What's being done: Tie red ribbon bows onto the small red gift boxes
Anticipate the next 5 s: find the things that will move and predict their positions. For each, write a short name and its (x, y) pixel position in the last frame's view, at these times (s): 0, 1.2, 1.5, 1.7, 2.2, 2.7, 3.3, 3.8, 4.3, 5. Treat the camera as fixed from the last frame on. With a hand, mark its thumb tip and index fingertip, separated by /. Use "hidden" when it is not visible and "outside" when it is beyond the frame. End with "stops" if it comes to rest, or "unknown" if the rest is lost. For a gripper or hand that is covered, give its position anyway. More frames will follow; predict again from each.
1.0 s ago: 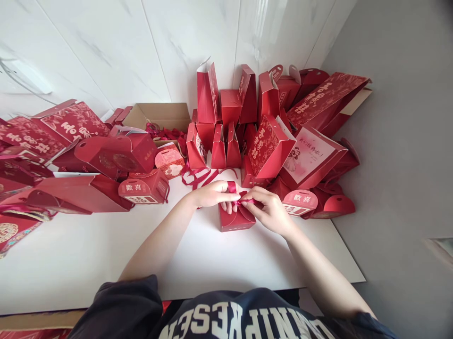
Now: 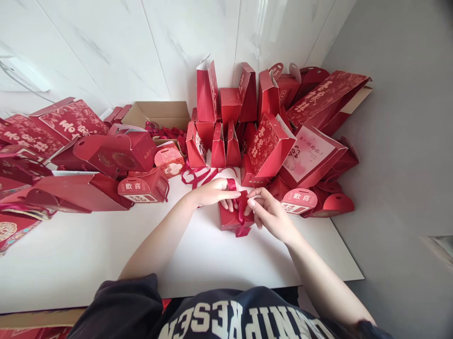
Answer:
red satin ribbon: (240, 202) (235, 196) (233, 195) (237, 201) (232, 205) (231, 206) (232, 207) (233, 205) stops
left hand: (244, 195)/(238, 200) (244, 196)/(235, 199) (240, 209)/(233, 200) (237, 209)/(234, 203) (228, 199)/(232, 199) (226, 203)/(226, 203) (228, 205)/(229, 206) stops
right hand: (247, 204)/(248, 203) (243, 215)/(239, 217) (243, 217)/(240, 217) (247, 207)/(245, 207) (240, 200)/(234, 201) (240, 204)/(234, 200) (244, 202)/(239, 200) (244, 201)/(237, 197) (248, 192)/(247, 193) (258, 190)/(258, 191)

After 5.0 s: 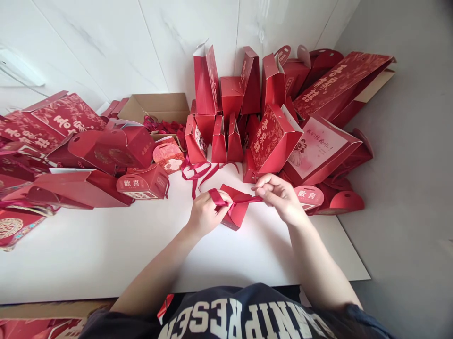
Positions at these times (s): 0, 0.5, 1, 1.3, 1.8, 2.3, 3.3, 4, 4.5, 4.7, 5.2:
left hand: (227, 202)/(230, 205) (228, 201)/(228, 201) (230, 203)/(231, 199) (225, 201)/(224, 200) (223, 201)/(217, 203) (220, 197)/(210, 205) (211, 188)/(209, 197) (223, 200)/(219, 202) (211, 194)/(209, 213) (207, 193)/(205, 212) (207, 188)/(207, 186)
right hand: (260, 188)/(259, 188) (248, 199)/(244, 189) (243, 199)/(238, 199) (240, 197)/(239, 197) (239, 200)/(242, 205) (244, 198)/(248, 206) (243, 205)/(243, 202) (240, 199)/(239, 199) (248, 202)/(243, 205) (252, 203)/(244, 205) (257, 192)/(259, 199)

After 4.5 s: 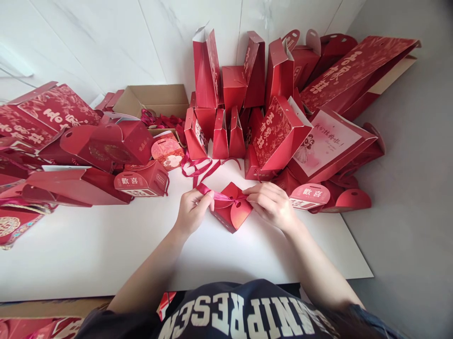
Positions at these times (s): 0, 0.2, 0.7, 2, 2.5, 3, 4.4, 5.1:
left hand: (213, 192)/(210, 211) (208, 191)/(206, 211) (208, 186)/(208, 183) (212, 205)/(223, 199) (218, 199)/(221, 202) (222, 199)/(215, 212) (213, 190)/(209, 203) (216, 196)/(209, 208)
right hand: (251, 200)/(245, 203) (255, 201)/(246, 203) (261, 190)/(262, 198) (245, 198)/(241, 198) (237, 197)/(235, 199) (237, 194)/(240, 203) (242, 202)/(244, 214) (250, 195)/(250, 206)

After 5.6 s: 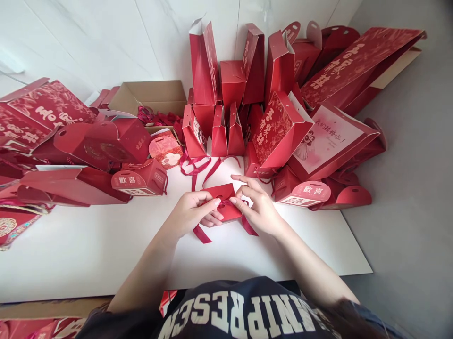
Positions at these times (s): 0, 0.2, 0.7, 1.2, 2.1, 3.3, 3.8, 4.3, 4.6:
left hand: (222, 199)/(216, 211) (220, 199)/(216, 211) (216, 207)/(208, 219) (211, 203)/(203, 215) (205, 197)/(198, 204) (215, 202)/(204, 210) (216, 205)/(203, 210) (211, 208)/(206, 215) (212, 224)/(208, 228)
right hand: (234, 199)/(238, 205) (234, 196)/(239, 202) (235, 192)/(240, 200) (239, 195)/(244, 201) (259, 197)/(250, 186) (244, 192)/(248, 200) stops

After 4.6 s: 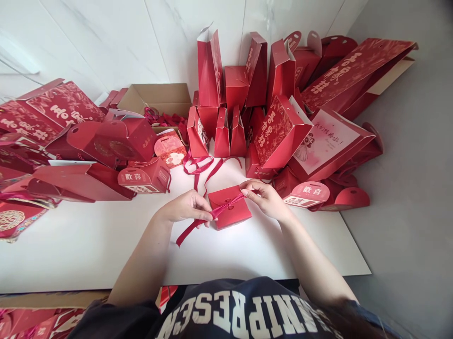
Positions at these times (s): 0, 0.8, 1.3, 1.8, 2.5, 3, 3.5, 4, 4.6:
red satin ribbon: (228, 204) (228, 201) (228, 203) (227, 204) (227, 202) (228, 196) (230, 197) (226, 195) (226, 198)
left hand: (214, 220)/(210, 224) (216, 201)/(214, 212) (221, 199)/(227, 205) (215, 197)/(211, 206) (216, 201)/(220, 201) (211, 197)/(213, 202) (205, 198)/(207, 209) (200, 209)/(189, 209) (219, 200)/(212, 215)
right hand: (243, 191)/(249, 199) (243, 195)/(251, 205) (241, 197)/(247, 207) (241, 205)/(246, 205) (238, 204)/(239, 205) (249, 195)/(246, 199) (255, 186)/(253, 196) (261, 204)/(254, 208) (241, 205)/(243, 205)

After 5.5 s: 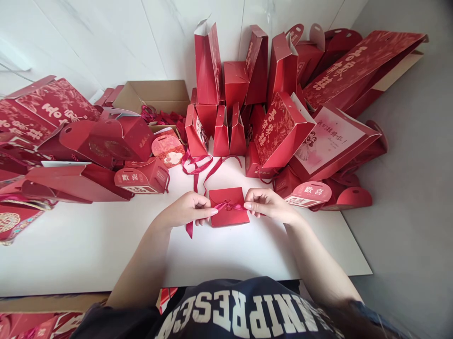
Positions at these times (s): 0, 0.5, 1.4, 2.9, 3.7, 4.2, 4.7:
left hand: (218, 212)/(204, 221) (217, 217)/(198, 219) (221, 200)/(213, 212) (219, 202)/(209, 212) (218, 207)/(206, 216) (218, 206)/(209, 216) (222, 208)/(211, 212)
right hand: (245, 205)/(251, 209) (248, 199)/(248, 199) (238, 201)/(246, 204) (249, 194)/(251, 194) (247, 203)/(254, 209) (247, 203)/(254, 208) (239, 210)/(230, 212)

